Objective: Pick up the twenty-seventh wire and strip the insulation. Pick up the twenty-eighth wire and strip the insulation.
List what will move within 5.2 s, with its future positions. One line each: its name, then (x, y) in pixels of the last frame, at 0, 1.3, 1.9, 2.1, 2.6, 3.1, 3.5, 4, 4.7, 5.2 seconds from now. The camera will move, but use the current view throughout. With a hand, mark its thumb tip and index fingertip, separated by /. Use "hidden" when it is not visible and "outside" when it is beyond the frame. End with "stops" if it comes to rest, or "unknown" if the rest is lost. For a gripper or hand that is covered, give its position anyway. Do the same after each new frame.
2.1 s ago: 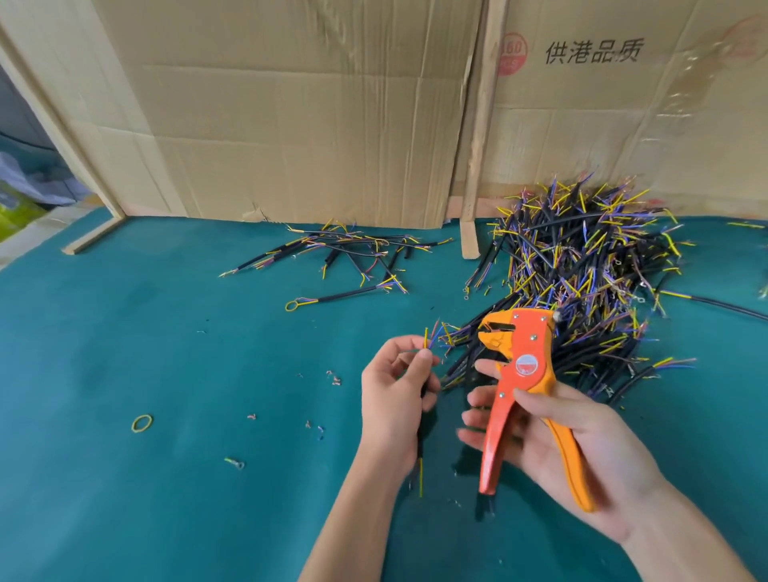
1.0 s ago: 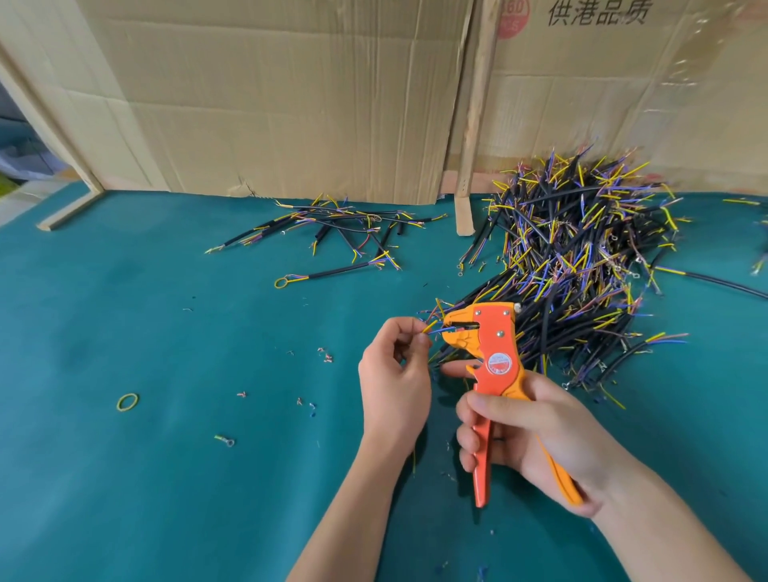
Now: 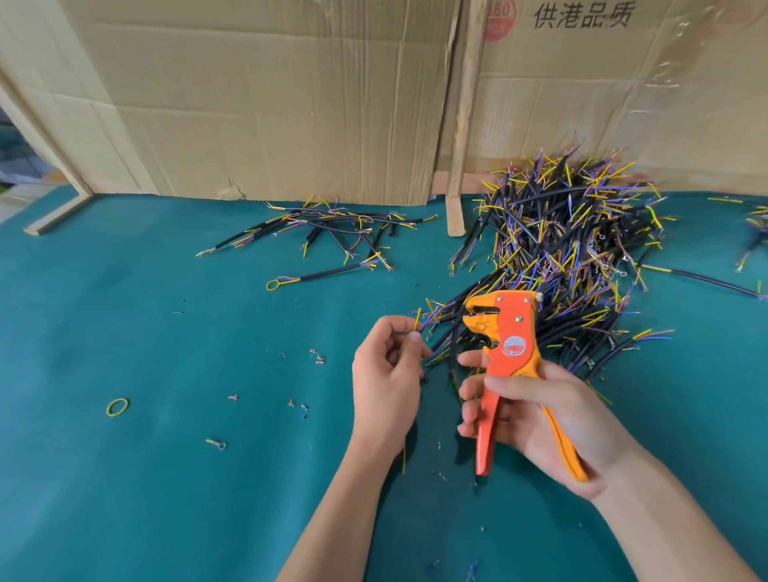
orange wire stripper: (514, 362) (505, 375) (506, 376) (510, 370) (538, 359) (489, 380) (481, 384) (467, 392) (485, 380) (500, 370)
short black wire with coloured cores: (328, 274) (328, 274) (328, 274) (328, 274) (328, 274) (326, 274) (327, 295) (358, 381) (392, 347) (398, 353)
left hand: (411, 336)/(420, 335) (420, 338)/(428, 345) (422, 338)/(429, 344) (422, 341)/(429, 345) (480, 270)/(487, 269) (278, 293)/(291, 282) (285, 321)/(298, 314) (336, 384)/(324, 399) (400, 316)/(405, 318) (410, 330)/(416, 330)
right hand: (482, 388)/(455, 365) (474, 378)/(448, 390) (473, 378)/(449, 394) (473, 373)/(454, 385) (513, 396)/(479, 362) (457, 434)/(434, 393) (445, 433)/(426, 395) (438, 440)/(421, 410) (458, 419)/(429, 394) (470, 401)/(441, 376)

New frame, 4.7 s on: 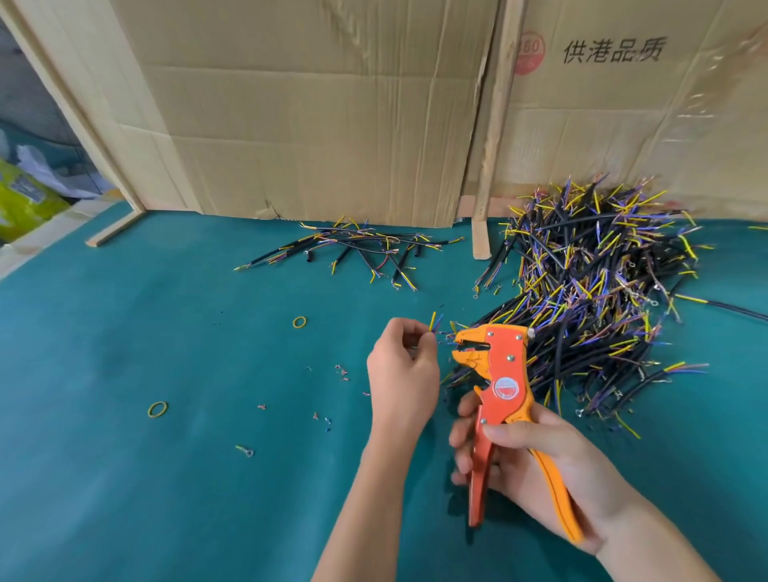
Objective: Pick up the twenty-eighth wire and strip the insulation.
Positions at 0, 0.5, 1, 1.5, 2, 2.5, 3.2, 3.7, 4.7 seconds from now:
orange wire stripper: (506, 404) (522, 395) (520, 395) (519, 394) (520, 395) (516, 400) (517, 400) (522, 396) (523, 405)
short black wire with coloured cores: (414, 366) (421, 373) (418, 377) (414, 374) (413, 375) (417, 380) (419, 380) (421, 387) (427, 382)
left hand: (424, 336)/(428, 338) (433, 350)/(438, 351) (445, 342)/(442, 360) (436, 347)/(439, 342) (431, 348)/(438, 346) (433, 354)/(445, 352) (437, 356)/(449, 355) (451, 364)/(455, 360) (454, 364)/(463, 370)
right hand: (479, 442)/(450, 415) (491, 425)/(463, 398) (488, 423)/(461, 395) (487, 421)/(461, 396) (487, 421)/(462, 395) (481, 431)/(461, 407) (478, 406)/(474, 420) (480, 421)/(467, 410) (491, 423)/(472, 419)

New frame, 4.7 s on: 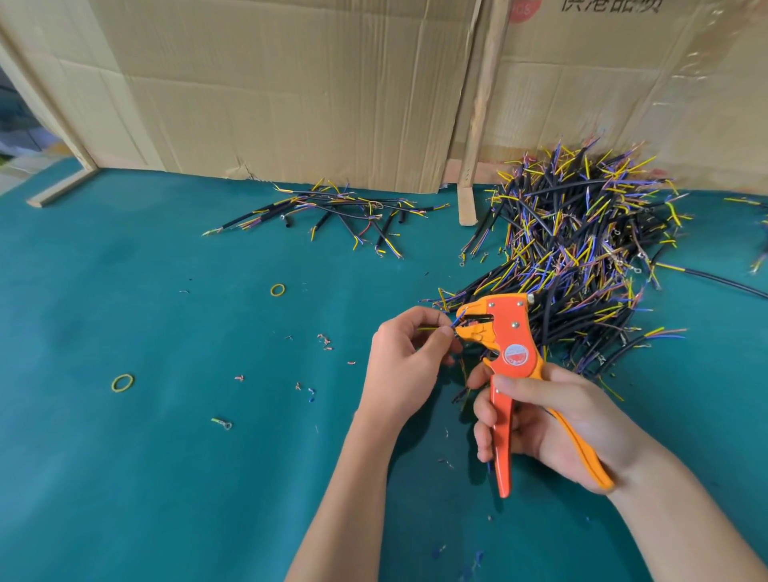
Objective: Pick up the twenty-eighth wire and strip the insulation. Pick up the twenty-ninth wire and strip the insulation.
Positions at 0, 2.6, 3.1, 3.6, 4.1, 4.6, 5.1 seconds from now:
orange wire stripper: (516, 370) hidden (534, 355) (535, 353) (537, 357) (544, 349) (532, 356)
short black wire with coloured cores: hidden hidden (421, 306) (422, 303) (427, 319) (422, 361) (397, 357)

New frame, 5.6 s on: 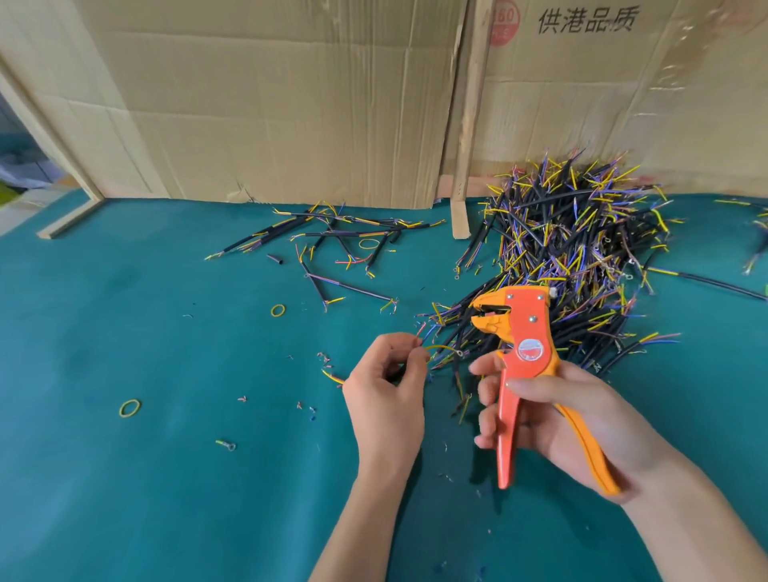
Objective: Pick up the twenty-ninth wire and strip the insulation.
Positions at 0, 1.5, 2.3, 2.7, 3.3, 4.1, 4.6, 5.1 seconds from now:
orange wire stripper: (529, 365) (502, 379) (493, 390) (496, 392) (497, 392) (496, 383) (540, 355) (528, 361)
left hand: (418, 354)/(422, 353) (428, 355)/(434, 356) (416, 352)/(428, 353) (417, 350)/(427, 352) (418, 352)/(428, 353) (421, 354)/(431, 352) (498, 221)/(499, 229) (403, 306)/(392, 313)
right hand: (501, 391)/(468, 374) (465, 400)/(456, 400) (462, 426)/(443, 411) (455, 406)/(461, 410) (457, 402)/(463, 420) (451, 392)/(462, 402) (504, 371)/(498, 355) unknown

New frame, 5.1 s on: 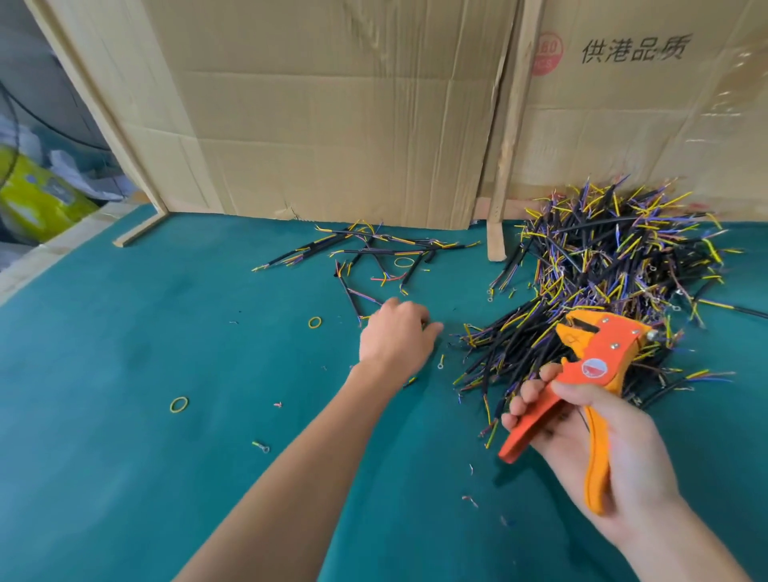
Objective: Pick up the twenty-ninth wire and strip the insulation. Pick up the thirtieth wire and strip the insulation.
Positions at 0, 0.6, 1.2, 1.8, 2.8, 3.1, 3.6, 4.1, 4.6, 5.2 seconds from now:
orange wire stripper: (560, 389) (545, 395) (506, 415) (537, 400) (539, 396) (524, 407) (511, 418) (519, 419) (529, 417) (547, 396)
short black wire with coloured cores: (384, 305) (403, 416) (407, 402) (422, 383) (405, 405) (402, 403) (405, 407) (412, 410) stops
left hand: (435, 325)/(423, 332) (397, 415)/(374, 409) (398, 378)/(399, 381) (431, 404)/(465, 394) (448, 365)/(453, 363) (441, 358)/(441, 362) (447, 369)/(452, 364) (457, 375)/(461, 363) (462, 375)/(465, 364) (462, 365)/(461, 377)

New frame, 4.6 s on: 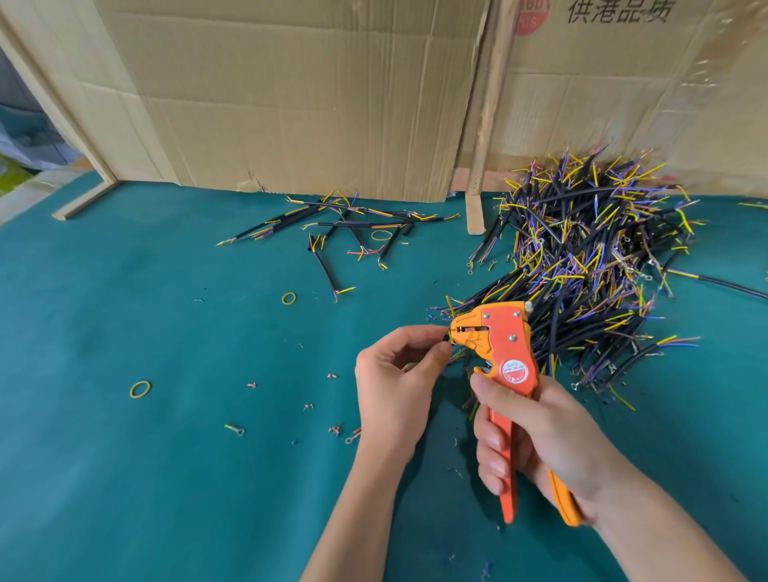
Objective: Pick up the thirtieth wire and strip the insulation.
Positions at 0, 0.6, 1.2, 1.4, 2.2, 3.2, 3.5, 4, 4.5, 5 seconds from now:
orange wire stripper: (515, 388) (533, 366) (513, 379) (515, 383) (523, 386) (521, 382) (525, 368) (507, 374) (504, 380) (534, 369)
short black wire with coloured cores: (398, 384) (397, 386) (390, 386) (394, 387) (386, 369) (391, 369) (391, 361) (381, 367) (387, 367) (405, 362)
left hand: (444, 348)/(448, 336) (444, 338)/(444, 350) (428, 330)/(439, 347) (434, 334)/(442, 353) (436, 348)/(442, 348) (429, 342)/(433, 340) (416, 340)/(421, 335) (407, 336)/(410, 330) (418, 338)/(422, 334) (433, 343)/(435, 337)
right hand: (466, 383)/(497, 431) (504, 387)/(480, 367) (484, 398)/(450, 370) (488, 412)/(455, 377) (508, 432)/(469, 388) (473, 397)/(453, 381) (493, 393)/(474, 373) (477, 375)/(455, 346) (457, 425)/(454, 406) (469, 380)/(504, 398)

